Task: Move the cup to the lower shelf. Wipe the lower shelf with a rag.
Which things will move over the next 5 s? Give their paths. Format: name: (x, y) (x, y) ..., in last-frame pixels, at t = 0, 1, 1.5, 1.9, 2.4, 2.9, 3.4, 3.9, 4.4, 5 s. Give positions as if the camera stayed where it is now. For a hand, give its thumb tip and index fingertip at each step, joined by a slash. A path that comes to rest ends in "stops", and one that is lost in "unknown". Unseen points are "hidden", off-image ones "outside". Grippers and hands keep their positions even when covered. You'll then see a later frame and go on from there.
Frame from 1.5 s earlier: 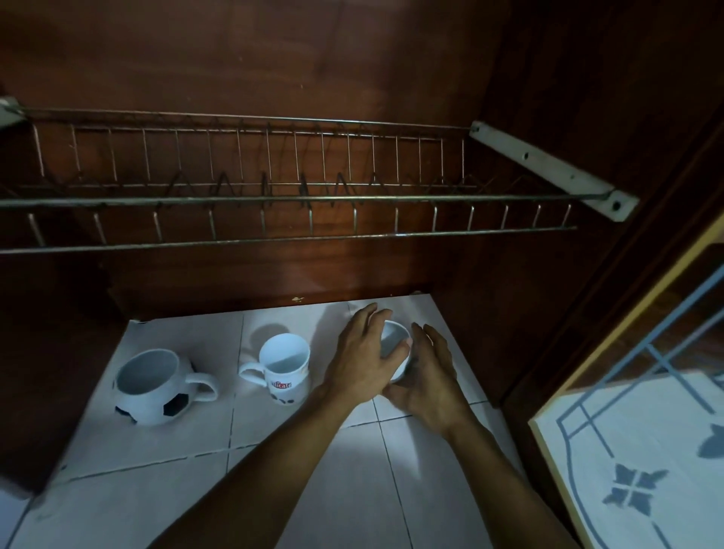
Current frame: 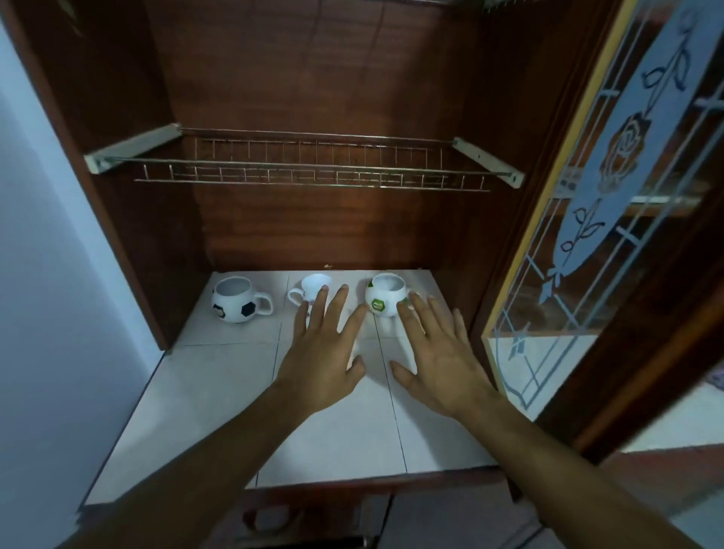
left hand: (355, 363)/(356, 310) (409, 521)/(418, 431) outside outside outside outside outside outside outside (715, 359)/(688, 329)
right hand: (394, 371)/(407, 307) (445, 544)/(478, 446) outside outside outside outside outside outside outside outside/(719, 325)

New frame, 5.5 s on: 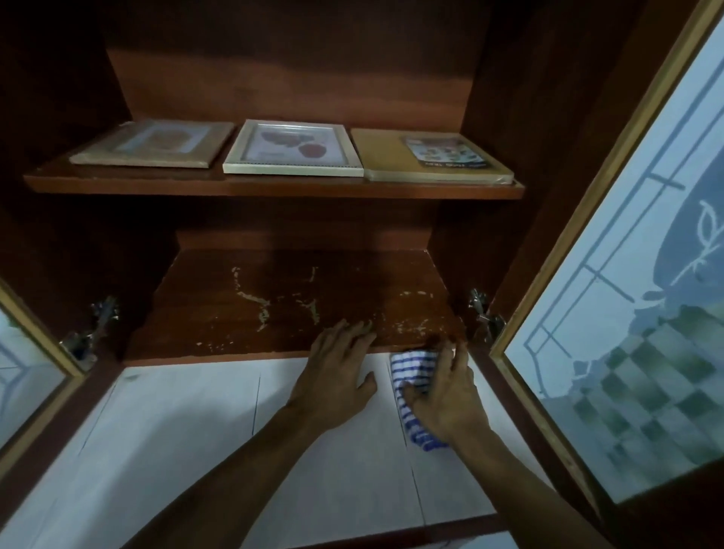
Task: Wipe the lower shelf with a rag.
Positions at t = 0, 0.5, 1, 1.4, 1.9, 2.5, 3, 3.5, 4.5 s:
blue and white striped rag: (416, 396) (423, 397) (409, 314) (402, 262) (387, 296) (381, 305) (405, 274) (385, 265) (342, 265)
left hand: (372, 381)/(367, 339) (376, 370)/(374, 331) (356, 324)/(350, 299) (348, 316)/(341, 285) (341, 319)/(331, 298) (336, 323)/(329, 301) (302, 326)/(292, 299) (303, 333)/(292, 322) (265, 331)/(257, 314)
right hand: (399, 379)/(448, 334) (404, 383)/(428, 370) (392, 307)/(402, 293) (412, 265)/(410, 252) (378, 292)/(367, 284) (379, 300)/(371, 302) (393, 262)/(394, 253) (383, 260)/(381, 249) (339, 261)/(327, 253)

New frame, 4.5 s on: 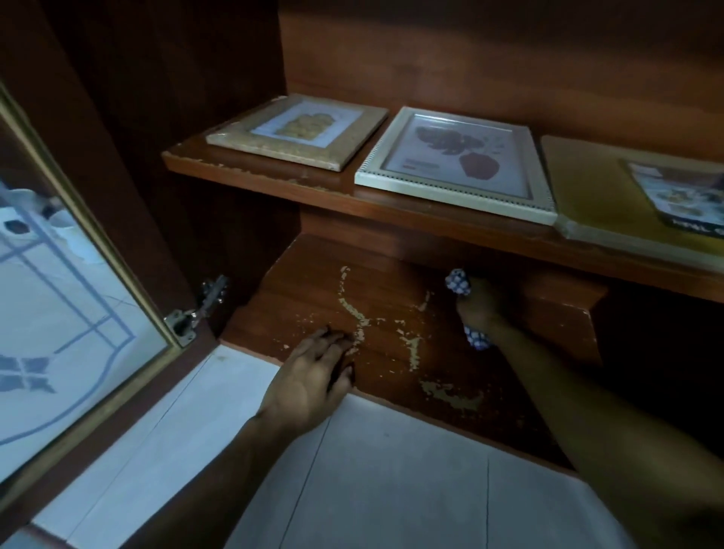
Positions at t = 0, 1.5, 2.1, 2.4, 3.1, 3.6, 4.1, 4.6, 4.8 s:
blue and white striped rag: (465, 307) (327, 283) (320, 252) (299, 265) (311, 284) (370, 294) (452, 376) (484, 421) (560, 403)
left hand: (352, 365)/(350, 335) (266, 367)/(251, 347) (266, 366)/(258, 340) (266, 368)/(253, 339) (266, 367)/(261, 343) (279, 340)/(277, 322) (338, 369)/(343, 347) (400, 385)/(404, 374) (399, 387)/(404, 376)
right hand: (462, 295)/(449, 280) (327, 283)/(316, 278) (319, 248)/(314, 236) (293, 273)/(279, 256) (327, 291)/(301, 274) (380, 306)/(354, 299) (446, 370)/(425, 357) (475, 403)/(462, 388) (559, 390)/(549, 377)

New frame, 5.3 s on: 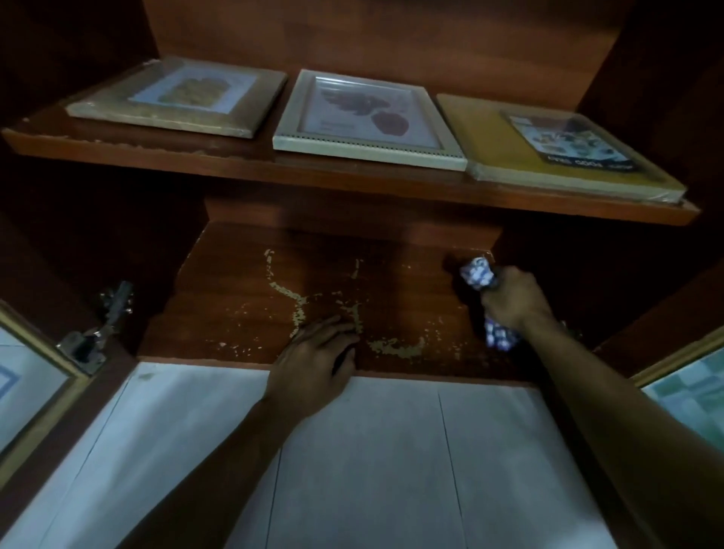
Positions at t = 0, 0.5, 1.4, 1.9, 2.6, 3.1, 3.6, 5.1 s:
blue and white striped rag: (489, 301) (445, 293) (327, 280) (290, 264) (177, 317) (305, 313) (419, 309) hidden
left hand: (350, 351)/(354, 339) (335, 345)/(339, 330) (280, 339)/(282, 322) (248, 354)/(249, 330) (228, 377)/(229, 360) (256, 354)/(254, 329) (307, 325)/(303, 303) (363, 328)/(360, 305)
right hand: (489, 294)/(484, 295) (444, 281)/(437, 290) (333, 288)/(317, 275) (299, 274)/(288, 262) (189, 322)/(182, 322) unknown

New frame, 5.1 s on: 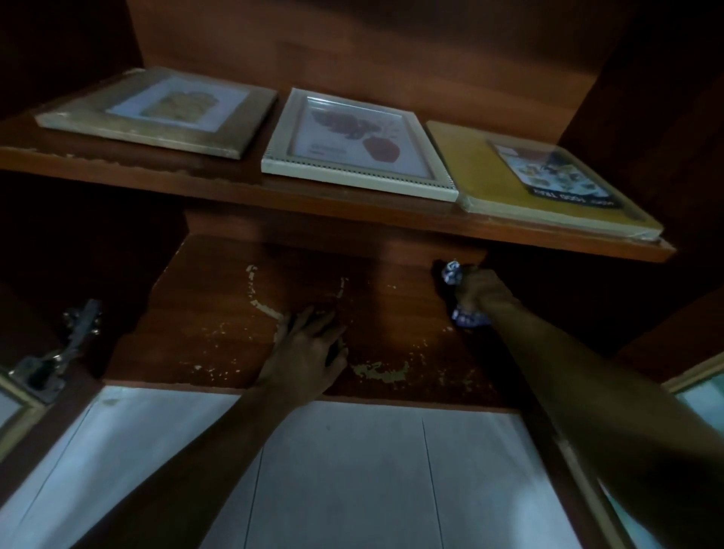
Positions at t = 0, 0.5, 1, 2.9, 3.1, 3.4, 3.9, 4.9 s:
blue and white striped rag: hidden hidden (329, 268) hidden (474, 387) (494, 409) (487, 476) (481, 527)
left hand: (347, 351)/(344, 325) (292, 344)/(291, 310) (276, 349)/(276, 313) (317, 378)/(316, 339) (319, 386)/(321, 343) (325, 401)/(323, 351) (365, 431)/(358, 378) (357, 460)/(347, 383)

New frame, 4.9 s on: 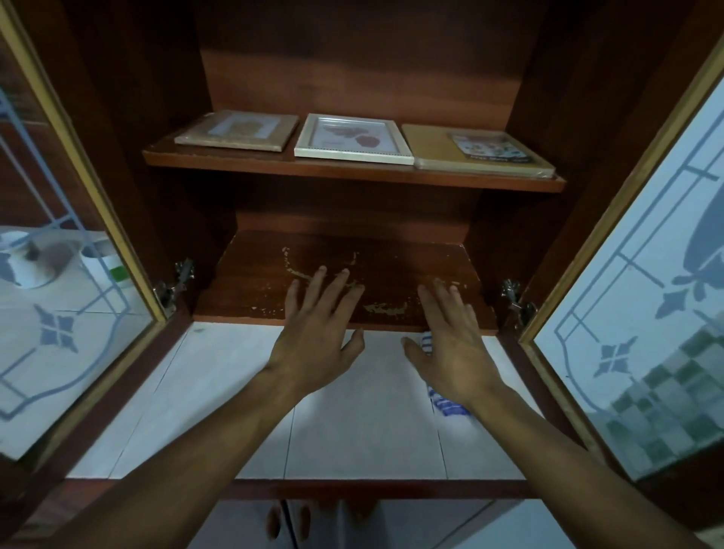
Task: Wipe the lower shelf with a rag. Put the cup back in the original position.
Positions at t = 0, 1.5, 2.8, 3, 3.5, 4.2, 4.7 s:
left hand: (362, 328)/(355, 290) (306, 387)/(300, 319) outside unknown
right hand: (403, 338)/(421, 284) (335, 383)/(357, 294) outside unknown

